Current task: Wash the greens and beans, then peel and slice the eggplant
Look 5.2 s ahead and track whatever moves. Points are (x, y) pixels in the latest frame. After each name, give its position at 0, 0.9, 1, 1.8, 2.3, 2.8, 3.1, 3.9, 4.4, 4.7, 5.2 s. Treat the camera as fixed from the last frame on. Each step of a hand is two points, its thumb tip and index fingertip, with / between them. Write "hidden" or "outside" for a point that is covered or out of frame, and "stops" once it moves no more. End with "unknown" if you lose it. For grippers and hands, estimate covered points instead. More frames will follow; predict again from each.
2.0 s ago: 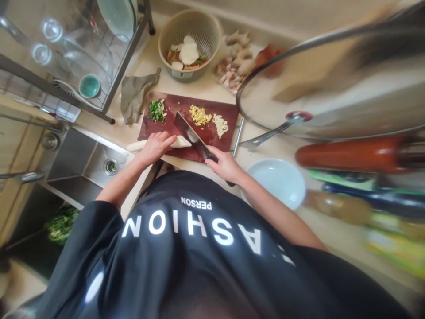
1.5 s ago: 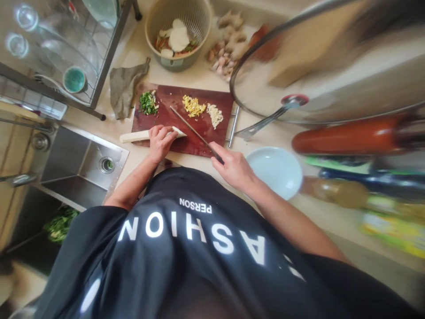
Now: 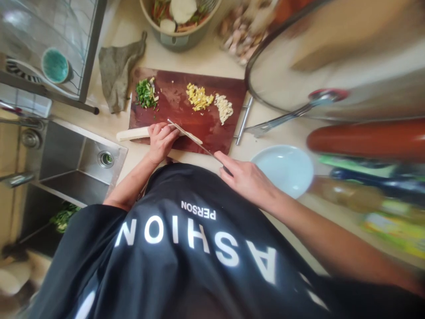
kitchen cleaver: (191, 137) (187, 135) (188, 136) (185, 133) (184, 136) (182, 129) (177, 132) (173, 130) (179, 137) (177, 133) (184, 130)
left hand: (176, 134)/(178, 132) (175, 134)/(175, 132) (175, 134)/(175, 132) (174, 133)/(175, 132) (171, 135)/(172, 133) (171, 135)/(172, 133) (172, 135)/(173, 133) (170, 135)/(171, 134) (169, 135)/(170, 135) (163, 139)/(167, 134) (172, 135)/(173, 133)
right hand: (222, 170)/(211, 154) (219, 166)/(208, 150) (219, 167)/(208, 152) (212, 161)/(202, 148) (218, 167)/(207, 151) (209, 157)/(200, 142) (208, 161)/(199, 148) (201, 156)/(193, 143) (206, 162)/(195, 150) (200, 154)/(191, 142) (215, 163)/(205, 146)

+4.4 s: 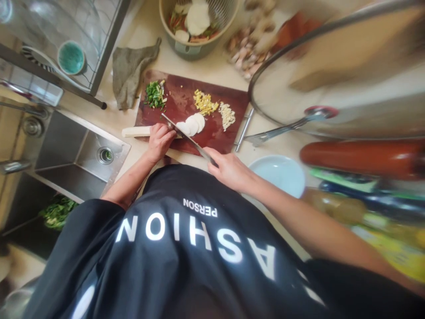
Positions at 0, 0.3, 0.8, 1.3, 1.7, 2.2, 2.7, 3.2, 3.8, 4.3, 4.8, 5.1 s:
kitchen cleaver: (185, 136) (183, 133) (191, 130) (187, 133) (189, 133) (184, 130) (185, 132) (190, 130) (192, 138) (188, 130) (184, 130) (187, 136)
peeled white eggplant: (150, 131) (150, 133) (158, 132) (156, 131) (157, 132) (156, 132) (155, 132) (160, 132) (158, 132) stops
right hand: (209, 163)/(199, 150) (203, 155)/(195, 143) (218, 164)/(209, 147) (211, 161)/(203, 148) (216, 163)/(207, 148) (204, 155)/(198, 142) (209, 163)/(200, 150) (211, 154)/(204, 141) (220, 168)/(210, 154) (213, 160)/(204, 146) (204, 155)/(197, 144) (215, 166)/(204, 151)

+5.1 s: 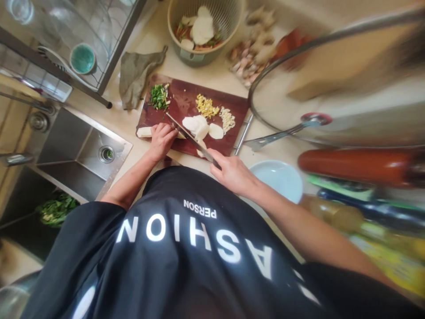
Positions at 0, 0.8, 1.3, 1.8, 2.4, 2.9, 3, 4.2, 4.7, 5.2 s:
kitchen cleaver: (188, 136) (181, 130) (185, 135) (185, 128) (175, 128) (186, 133) (186, 136) (182, 130) (183, 135) (181, 135)
right hand: (214, 165)/(204, 151) (202, 153)/(195, 142) (212, 165)/(202, 151) (201, 153)/(195, 141) (198, 154)/(192, 143) (211, 162)/(203, 150) (214, 164)/(204, 151) (200, 155)/(193, 143) (205, 162)/(197, 149) (208, 163)/(199, 149)

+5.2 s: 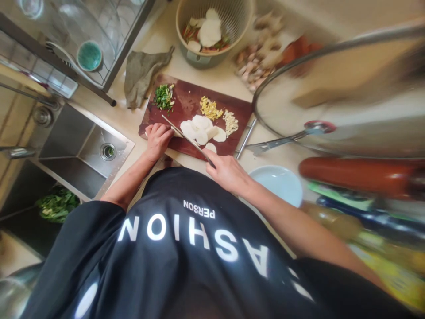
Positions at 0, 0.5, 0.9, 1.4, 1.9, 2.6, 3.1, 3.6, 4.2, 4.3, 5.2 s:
kitchen cleaver: (184, 136) (183, 130) (184, 136) (183, 136) (174, 132) (182, 141) (178, 133) (178, 131) (171, 131) (176, 131) (178, 140)
left hand: (172, 132)/(173, 134) (172, 133)/(173, 135) (172, 133)/(174, 135) (172, 134)/(173, 136) (163, 132)/(159, 131) (166, 130)/(157, 130) (165, 133)/(157, 131) (163, 134)/(157, 131) stops
right hand: (210, 165)/(201, 151) (200, 155)/(194, 143) (206, 164)/(198, 152) (208, 164)/(199, 151) (196, 157)/(189, 146) (209, 170)/(200, 156) (202, 161)/(195, 147) (194, 155)/(188, 144) (190, 155)/(186, 146) (194, 155)/(191, 146) (200, 167)/(193, 155)

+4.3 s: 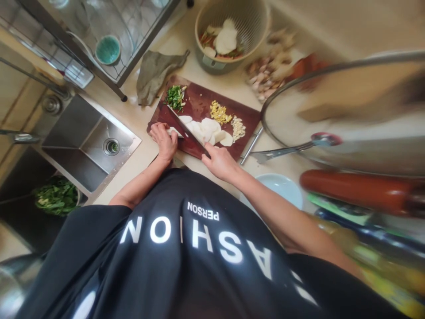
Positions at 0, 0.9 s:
kitchen cleaver: (186, 129) (188, 139)
right hand: (202, 155)/(199, 146) (208, 167)/(201, 155)

